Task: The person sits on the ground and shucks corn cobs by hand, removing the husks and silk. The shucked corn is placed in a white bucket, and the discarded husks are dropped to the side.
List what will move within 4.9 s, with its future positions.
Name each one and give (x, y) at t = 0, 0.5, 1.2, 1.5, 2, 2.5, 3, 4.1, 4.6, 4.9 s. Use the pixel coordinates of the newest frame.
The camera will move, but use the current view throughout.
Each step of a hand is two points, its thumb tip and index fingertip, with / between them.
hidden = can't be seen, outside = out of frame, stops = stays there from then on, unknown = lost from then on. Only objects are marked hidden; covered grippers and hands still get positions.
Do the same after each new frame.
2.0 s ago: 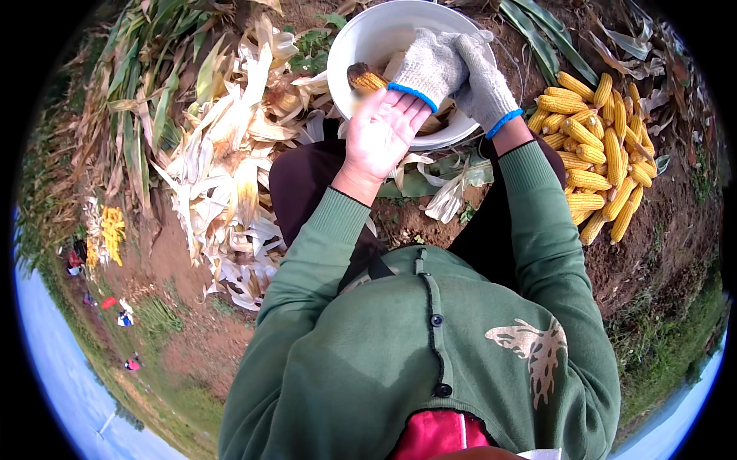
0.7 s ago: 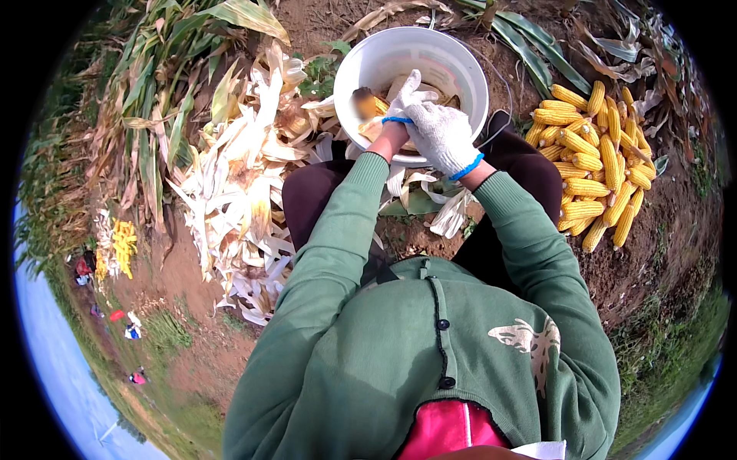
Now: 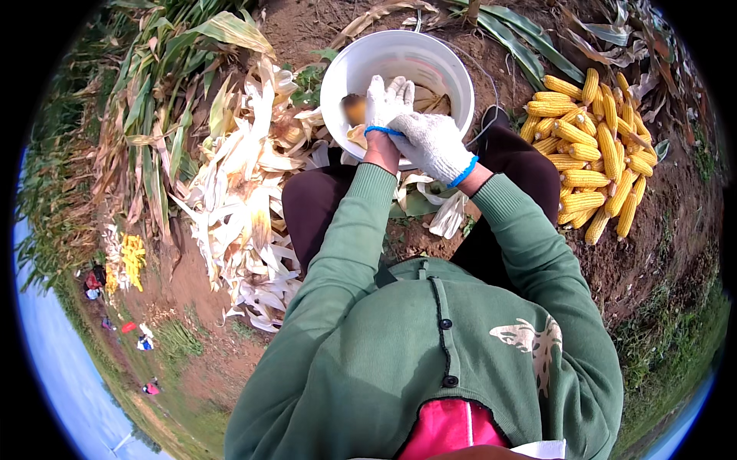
corn cob in pale husk: hidden hidden (423, 115) (428, 118) (436, 123) (429, 110) (423, 74) (412, 145) (448, 130) (485, 108)
left hand: (371, 81)/(387, 77) (344, 85)/(359, 80) (319, 60)/(326, 59) (316, 62)/(327, 56) (356, 69)/(354, 56) (350, 61)/(364, 60) (394, 82)/(405, 103) (410, 154)/(408, 142) (391, 149)/(393, 146) (375, 145)/(382, 144)
right hand: (397, 138)/(395, 131) (382, 152)/(384, 135) (369, 138)/(357, 127) (390, 126)/(388, 116) (442, 112)/(445, 103) (432, 88)/(444, 83) (477, 68)/(477, 84) (428, 168)/(411, 159) (450, 145)/(436, 138) (476, 113)/(471, 100)

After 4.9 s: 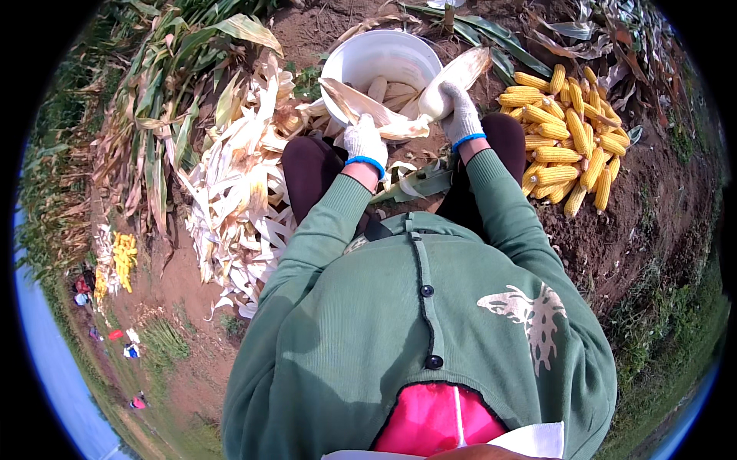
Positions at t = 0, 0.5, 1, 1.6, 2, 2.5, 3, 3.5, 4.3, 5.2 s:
corn cob in pale husk: (454, 83) (478, 82) (444, 93) (416, 107) (396, 115) (399, 118) (408, 113) (438, 96) (413, 103) (424, 100)
broad dry corn husk: (368, 112) (304, 116) hidden hidden hidden hidden hidden hidden hidden hidden
thin corn husk strip: hidden hidden hidden hidden hidden hidden (376, 104) (382, 118) (434, 153) hidden
left hand: (364, 112)/(371, 115) (320, 123)/(309, 122) (232, 242)/(222, 251) (250, 153)/(261, 141) (400, 104)/(390, 105) (392, 111)/(381, 114) (384, 112)/(386, 111) (375, 115)/(382, 121) (436, 159)/(432, 156) (273, 257)/(243, 260)
right hand: (446, 85)/(443, 80) (471, 76)/(471, 76) (445, 86)/(437, 89) (419, 113)/(415, 107) (400, 135)/(403, 108) (406, 127)/(404, 112) (414, 118)/(412, 108) (444, 94)/(437, 91) (421, 107)/(412, 109) (438, 106)/(420, 106)

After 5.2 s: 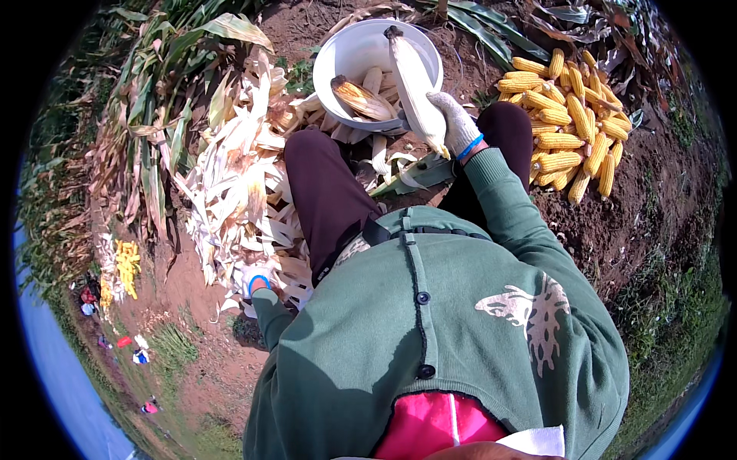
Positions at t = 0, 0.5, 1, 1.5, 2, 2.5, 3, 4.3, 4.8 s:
corn cob in pale husk: (416, 90) (413, 98) (406, 102) (411, 101) (408, 101) (404, 103) (417, 93) (423, 73) (454, 45)
pale corn husk: hidden hidden hidden hidden hidden hidden (397, 128) (406, 113) (391, 102)
left hand: (272, 262)/(242, 268) (324, 111)/(337, 109) (402, 100)/(405, 106) (399, 109)/(395, 110) (395, 103)/(397, 109) (383, 103)/(383, 103) (368, 105)/(374, 104) (427, 120)/(424, 133) (417, 111)/(414, 129)
right hand: (432, 95)/(412, 96) (426, 92)/(403, 98) (414, 98)/(398, 109) (416, 104)/(404, 111) (413, 108)/(403, 113) (411, 112)/(401, 107) (420, 100)/(405, 106) (436, 69)/(417, 69) (437, 58)/(455, 51)

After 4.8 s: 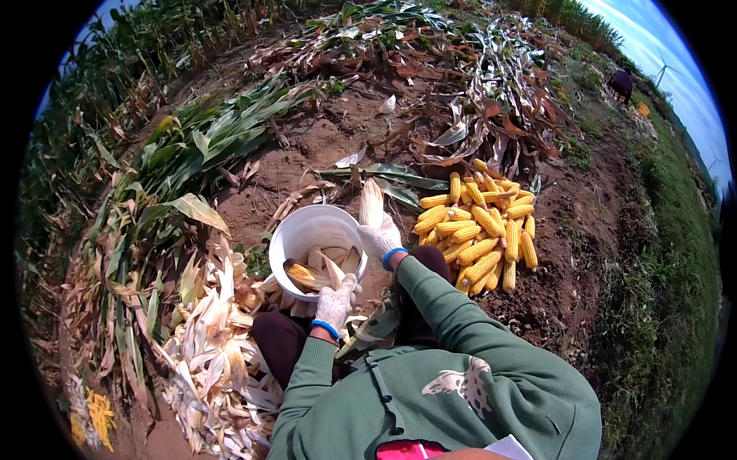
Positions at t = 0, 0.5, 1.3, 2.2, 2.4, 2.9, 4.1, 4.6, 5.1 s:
corn cob in pale husk: (371, 214) (362, 254) (336, 268) (340, 270) (339, 273) (342, 275) (348, 272) (348, 278) (345, 278)
left hand: (355, 277)/(356, 290) (256, 404)/(245, 410) (344, 266)/(347, 277) (333, 276)/(334, 276) (327, 278)/(329, 280) (331, 279)/(333, 283) (343, 277)/(343, 276) (324, 251)/(326, 256) (312, 256)/(316, 260)
right hand: (361, 229)/(373, 218) (358, 265)/(358, 260) (341, 296)/(348, 267) (348, 289)/(343, 276) (349, 287)/(341, 279) (354, 272)/(345, 280) (351, 284)/(349, 272) (351, 289)/(348, 273) (348, 293)/(347, 273)

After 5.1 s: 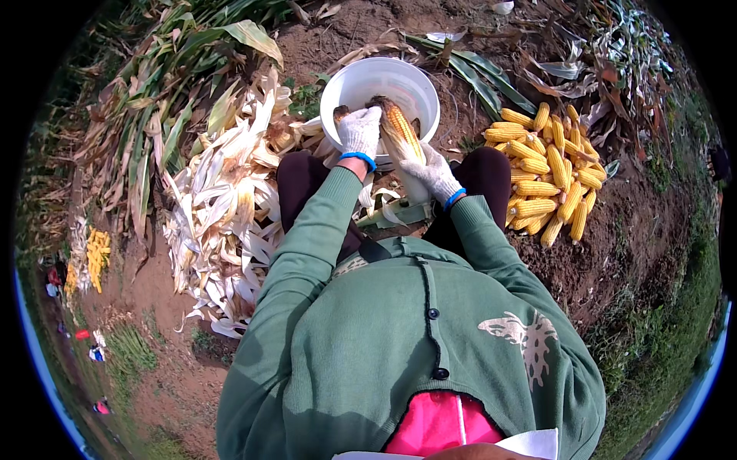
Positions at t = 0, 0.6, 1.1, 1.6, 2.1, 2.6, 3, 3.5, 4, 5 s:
corn cob in pale husk: (403, 147) (418, 140) (448, 123) (438, 124) (440, 126) (422, 124) (426, 117) (430, 132) (426, 130) (406, 138)
pale corn husk strip: hidden (401, 145) (400, 172) (417, 173) (423, 176) hidden hidden hidden hidden hidden
left hand: (375, 109)/(378, 115) (367, 123)/(376, 127) (362, 159)/(370, 168) (430, 183)/(408, 162) (431, 177)/(415, 175) (414, 185)/(410, 183) (421, 184)/(413, 185) (247, 186)/(227, 191) (252, 259)/(223, 251) (395, 131)/(402, 135)
right hand: (401, 164)/(407, 142) (434, 132)/(416, 142) (454, 116)/(444, 118) (444, 120)/(436, 119) (443, 124)/(433, 122) (410, 136)/(415, 133) (413, 139)/(431, 125) (426, 133)/(424, 131) (427, 134)/(418, 134) (405, 154)/(403, 140)

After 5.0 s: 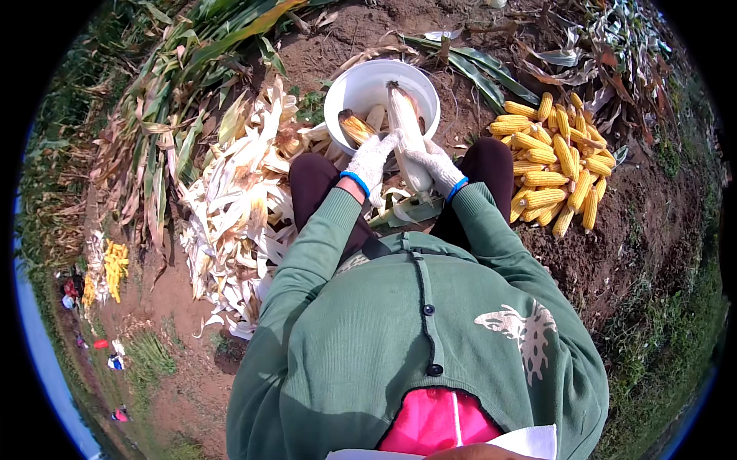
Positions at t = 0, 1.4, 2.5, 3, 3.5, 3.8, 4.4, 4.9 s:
corn cob in pale husk: (408, 136) (423, 139) (424, 131) (434, 124) (424, 128) (425, 127) (442, 116) (496, 112)
pale corn husk: hidden (380, 147) (422, 176) (420, 180) (420, 185) (422, 187) (423, 157) (337, 116)
left hand: (396, 129)/(404, 133) (386, 153)/(384, 146) (426, 179)/(423, 189) (426, 182)/(415, 183) (422, 173)/(431, 181) (424, 163)/(434, 178) (412, 137)/(425, 145) (348, 119)/(342, 125)
right hand: (408, 151)/(406, 138) (420, 140)/(416, 143) (427, 135)/(412, 141) (419, 137)/(436, 130) (426, 131)/(414, 137) (437, 123)/(412, 127) (463, 103)/(448, 99) (498, 101)/(490, 101)

